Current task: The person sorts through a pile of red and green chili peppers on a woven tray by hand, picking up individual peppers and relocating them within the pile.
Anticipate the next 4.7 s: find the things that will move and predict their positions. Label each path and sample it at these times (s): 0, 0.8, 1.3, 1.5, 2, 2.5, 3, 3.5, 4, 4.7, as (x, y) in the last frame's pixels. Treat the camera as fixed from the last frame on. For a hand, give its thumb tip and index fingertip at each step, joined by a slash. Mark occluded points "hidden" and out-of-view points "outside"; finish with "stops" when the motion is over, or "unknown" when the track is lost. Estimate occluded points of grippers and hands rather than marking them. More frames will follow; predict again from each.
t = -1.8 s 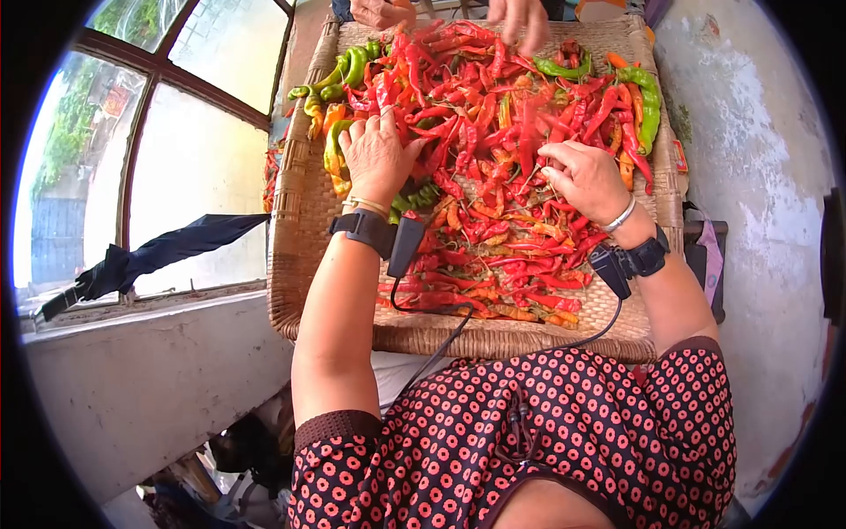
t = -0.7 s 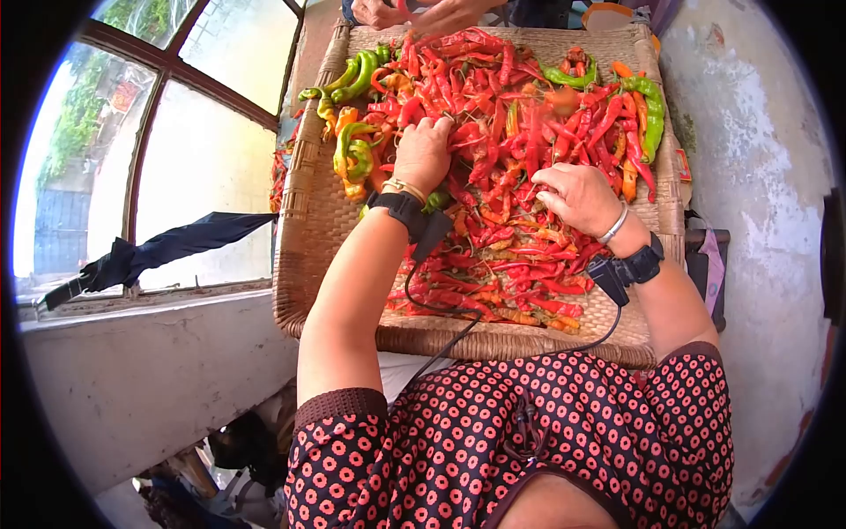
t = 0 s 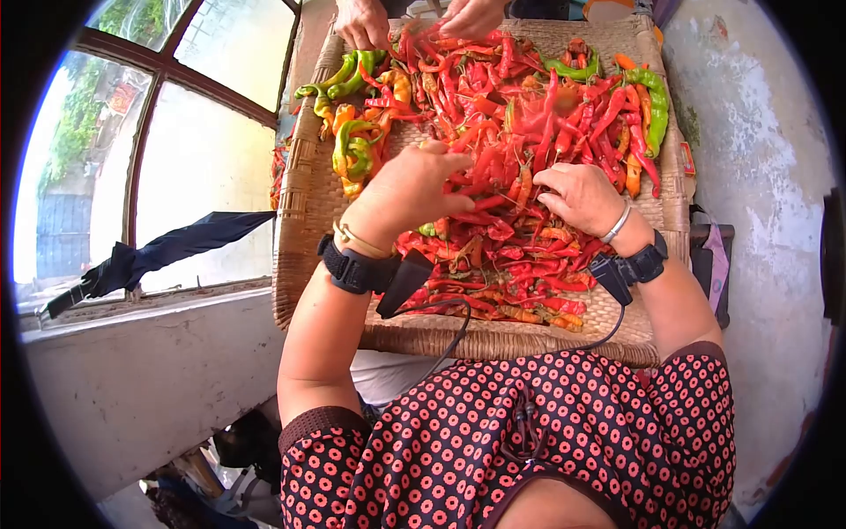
curved yellow-orange chili pepper: (400, 87) (398, 88) (454, 119) (448, 122) stops
slender red chili pepper: hidden hidden hidden hidden (539, 190) (537, 197) (535, 200) (524, 206) (466, 155) (382, 92)
left hand: (462, 202)/(469, 161) (392, 119)/(394, 109) (413, 138)/(416, 118) (431, 150)/(436, 125) (491, 187)/(509, 152) (415, 151)/(419, 141) (361, 109)/(351, 103) (523, 230)/(523, 219) (412, 147)/(401, 125) (378, 120)/(373, 114)
right hand: (543, 200)/(543, 186) (540, 201)/(541, 189) (539, 205)/(544, 194) (536, 206)/(535, 191) (545, 168)/(537, 171) (539, 184)/(534, 185) (537, 186)/(533, 187) (528, 199)/(519, 197) (529, 199)/(515, 185) (526, 208)/(514, 200)

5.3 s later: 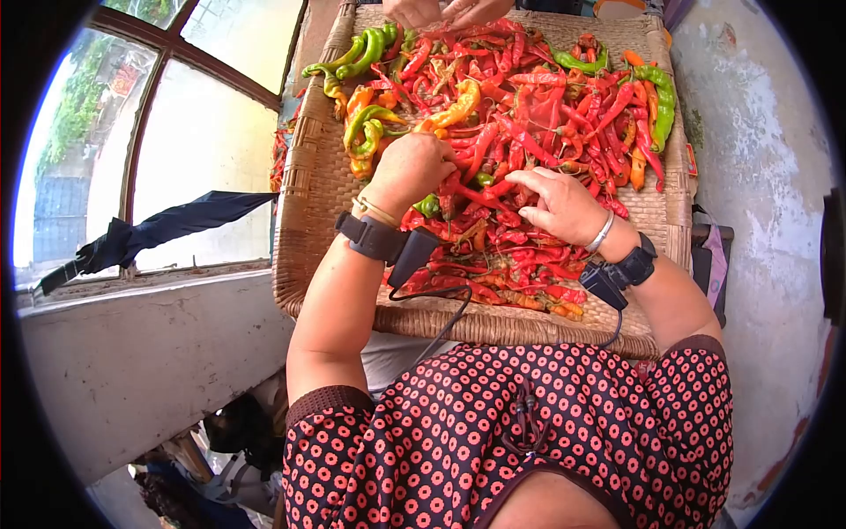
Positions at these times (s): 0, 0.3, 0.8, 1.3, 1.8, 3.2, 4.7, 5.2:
straight red chili pepper: hidden hidden hidden hidden hidden (483, 190) (483, 189) (491, 175)
left hand: (447, 169)/(446, 165) (427, 137)/(426, 130) (413, 115)/(419, 111) (505, 195)/(512, 180) (511, 201)/(508, 200) (443, 116)/(441, 109) (431, 126)/(432, 124) (475, 191)/(478, 179)
right hand: (527, 208)/(511, 178) (527, 219)/(511, 189) (527, 221)/(520, 202) (542, 164)/(529, 161) (529, 173)/(514, 173) (539, 181)/(524, 176) (518, 243)/(505, 225) (523, 198)/(506, 186)

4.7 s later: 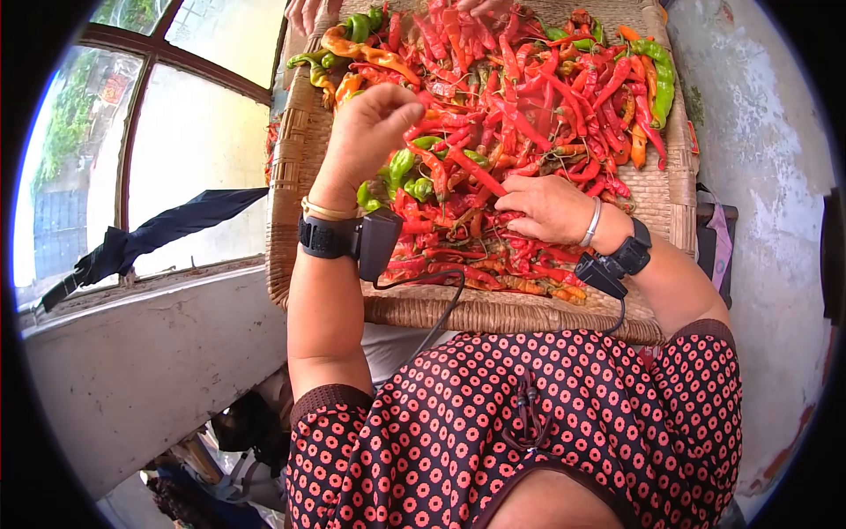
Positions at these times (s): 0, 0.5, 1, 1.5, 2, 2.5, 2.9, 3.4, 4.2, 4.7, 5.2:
thin yellow-orange chili pepper: hidden (428, 115) (424, 115) (411, 95) (401, 82) (341, 88) (338, 97) stops
left hand: (418, 109)/(419, 107) (468, 174)/(470, 162) (427, 119)/(417, 105) (403, 97)/(395, 92) (382, 90)/(378, 78) (325, 85)/(305, 76) (425, 141)/(411, 129) (371, 77)/(361, 69) (413, 104)/(409, 102) (413, 108)/(403, 101) (418, 110)/(410, 111)
right hand: (515, 227)/(501, 208) (518, 179)/(499, 167) (517, 204)/(504, 187) (524, 217)/(515, 204) stops

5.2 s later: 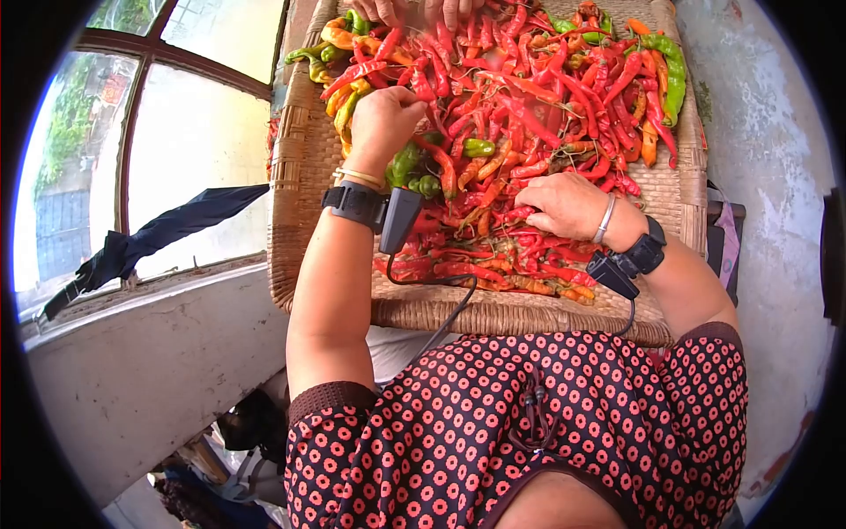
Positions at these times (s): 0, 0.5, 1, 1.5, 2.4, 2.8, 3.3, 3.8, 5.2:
long green chili pepper: (408, 156) (408, 156) (408, 156) (424, 144) (416, 71) stops
small orange chili pepper: hidden hidden hidden hidden (477, 157) (490, 141) (419, 88) hidden hidden
left hand: (423, 105)/(414, 106) (364, 73)/(353, 74) (411, 90)/(404, 76) (429, 166)/(427, 132) (464, 135)/(456, 119) (473, 162)/(468, 152) (427, 103)/(425, 111) (434, 105)/(434, 85) (403, 146)/(401, 142)
right hand: (532, 220)/(528, 208) (531, 220)/(526, 207) (533, 220)/(527, 208) (535, 219)/(524, 204) (535, 220)/(523, 204) (532, 220)/(530, 208) (534, 223)/(529, 209) (534, 200)/(537, 200) (545, 224)/(542, 217)

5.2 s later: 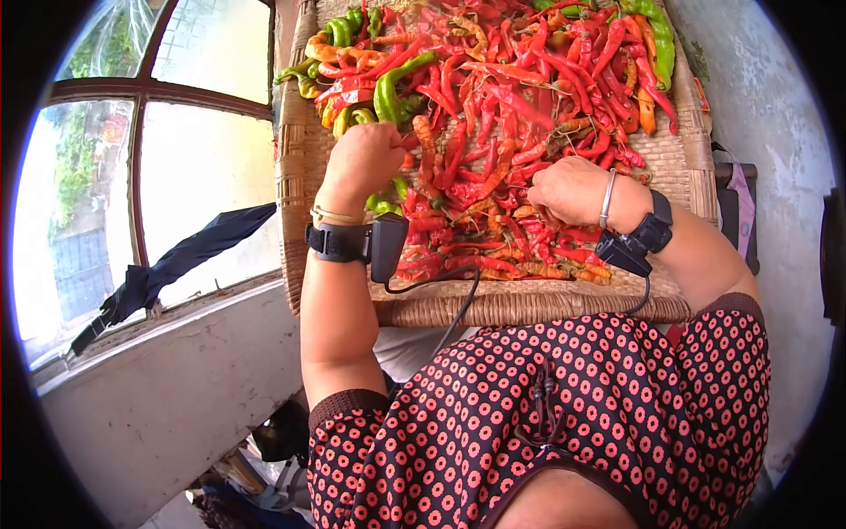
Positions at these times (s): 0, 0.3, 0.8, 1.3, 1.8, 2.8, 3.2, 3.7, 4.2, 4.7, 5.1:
left hand: (398, 149)/(396, 146) (383, 137)/(376, 133) (440, 158)/(413, 163) (410, 109)/(400, 93) (482, 180)/(485, 175) (421, 165)/(426, 160) (460, 155)/(465, 127) (469, 168)/(483, 162) (428, 149)/(435, 143) (470, 158)/(486, 143) (423, 114)/(415, 103)
right hand: (550, 208)/(545, 201) (545, 212)/(544, 203) (532, 199)/(527, 194) (530, 197)/(522, 191) (525, 197)/(510, 191) (544, 230)/(519, 202) (529, 222)/(514, 202) (551, 153)/(535, 117) (533, 199)/(511, 171) (522, 232)/(520, 228) (523, 250)/(520, 249)

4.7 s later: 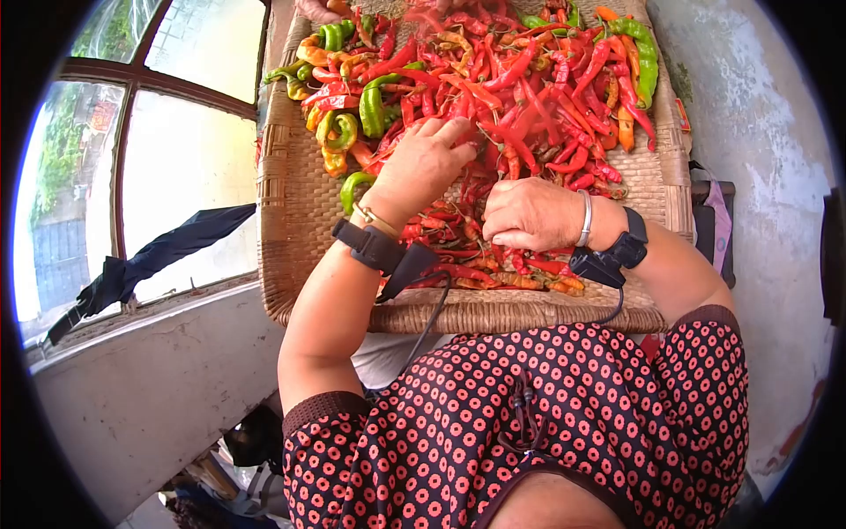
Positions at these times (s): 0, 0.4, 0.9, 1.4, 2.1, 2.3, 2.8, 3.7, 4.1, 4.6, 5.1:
small orange chili pepper: hidden hidden (492, 201) (418, 99) hidden hidden hidden hidden hidden hidden hidden
long red chili pepper: hidden hidden hidden hidden hidden hidden hidden (487, 176) (396, 69) hidden hidden
left hand: (450, 167)/(466, 153) (407, 122)/(400, 110) (455, 143)/(455, 133) (420, 100)/(429, 92) (438, 135)/(437, 132) (373, 85)/(368, 67) (475, 180)/(480, 170) (482, 169)/(482, 152) (396, 87)/(406, 76) (468, 151)/(472, 131) (468, 145)/(463, 118)
right hand: (497, 242)/(496, 237) (498, 258)/(495, 257) (502, 164)/(491, 174) (524, 127)/(515, 123) (516, 172)/(514, 165) (511, 180)/(503, 176) (505, 212)/(494, 202) (514, 155)/(502, 152) (515, 133)/(507, 115) (499, 164)/(485, 127) (497, 202)/(472, 174)

